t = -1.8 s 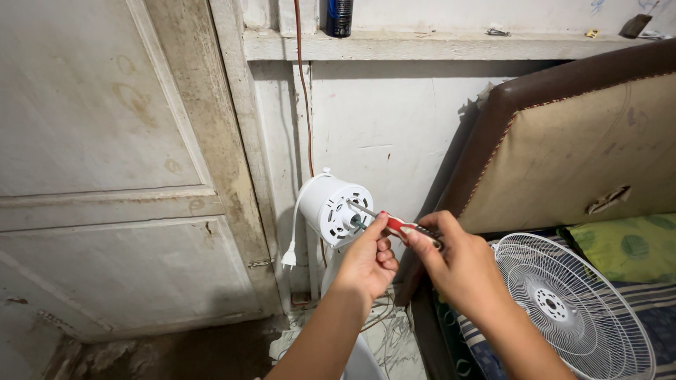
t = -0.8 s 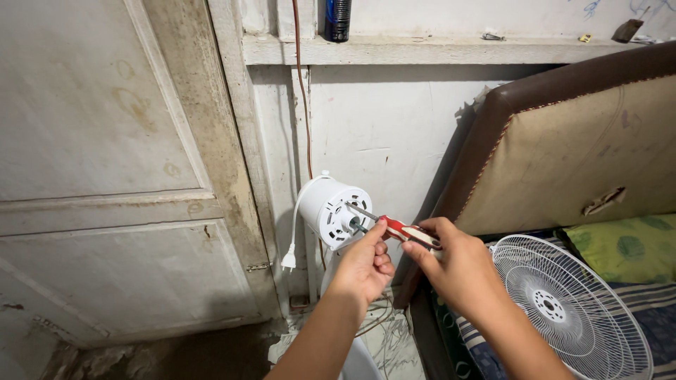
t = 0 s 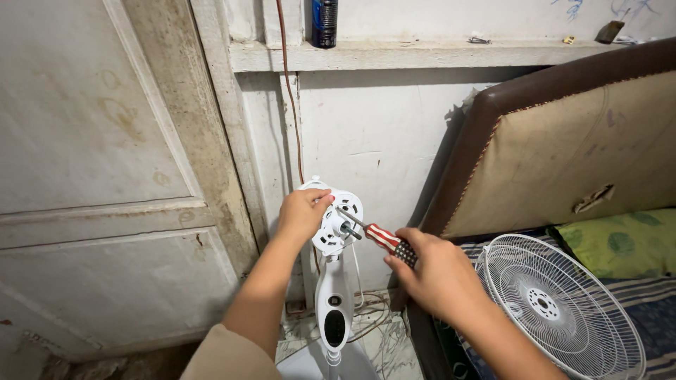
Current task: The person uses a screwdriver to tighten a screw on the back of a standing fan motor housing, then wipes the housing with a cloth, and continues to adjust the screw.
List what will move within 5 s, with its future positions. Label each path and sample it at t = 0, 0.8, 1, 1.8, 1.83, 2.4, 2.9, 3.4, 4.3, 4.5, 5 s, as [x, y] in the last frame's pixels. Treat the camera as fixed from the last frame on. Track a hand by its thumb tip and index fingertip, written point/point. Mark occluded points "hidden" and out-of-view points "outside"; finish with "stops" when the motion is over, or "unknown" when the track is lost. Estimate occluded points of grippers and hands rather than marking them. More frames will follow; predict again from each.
screwdriver with American flag handle: [380, 236] [378, 228] [379, 229] [391, 239] [390, 239] [393, 278] [425, 277] [436, 275] [445, 280] [446, 281] [409, 266]
small metal screw: hidden hidden hidden hidden hidden hidden [333, 249] [341, 252] [345, 259] [345, 257] [334, 231]
left hand: [330, 199]/[327, 193] [326, 197]/[325, 192] [326, 197]/[325, 192] [311, 196]/[303, 196] [307, 200]/[302, 200] [304, 248]/[310, 248] [323, 259]/[322, 256] [333, 249]/[337, 248] [341, 257]/[344, 254] [343, 255]/[345, 254] [334, 232]/[339, 230]
right hand: [390, 259]/[399, 234] [387, 237]/[399, 230] [387, 239]/[400, 231] [401, 260]/[415, 243] [401, 262]/[415, 245] [411, 296]/[413, 282] [448, 292]/[439, 277] [458, 291]/[451, 279] [466, 296]/[460, 275] [468, 300]/[462, 274] [424, 285]/[423, 268]

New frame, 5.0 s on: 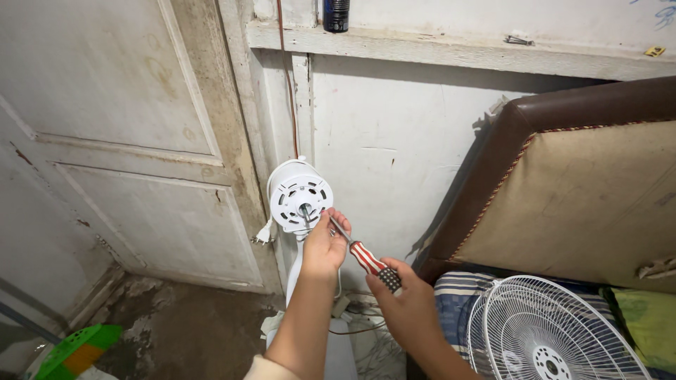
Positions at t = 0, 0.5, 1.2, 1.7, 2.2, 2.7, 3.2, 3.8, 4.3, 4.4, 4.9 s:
screwdriver with American flag handle: [364, 256] [355, 251] [346, 239] [354, 242] [360, 248] [354, 250] [346, 245] [339, 234] [342, 226] [346, 222] [348, 229]
small metal screw: [325, 212] [322, 210] [319, 206] [324, 209] [326, 210] [326, 211] [322, 206] [311, 204] [307, 203] [311, 203] [314, 204]
left hand: [325, 212]/[331, 212] [323, 218]/[328, 214] [286, 203]/[276, 192] [284, 207]/[281, 193] [283, 205]/[281, 193] [283, 206]/[279, 193] [326, 238]/[330, 244] [331, 218]/[340, 230] [337, 212]/[342, 224] [335, 214]/[343, 223] [337, 221]/[345, 225]
right hand: [371, 278]/[382, 262] [359, 270]/[372, 254] [352, 269]/[359, 237] [367, 245]/[365, 263] [370, 257]/[367, 261] [360, 263]/[362, 267] [357, 252]/[349, 260] [341, 249]/[346, 232] [342, 239]/[354, 222] [349, 231]/[362, 223] [344, 243]/[374, 247]

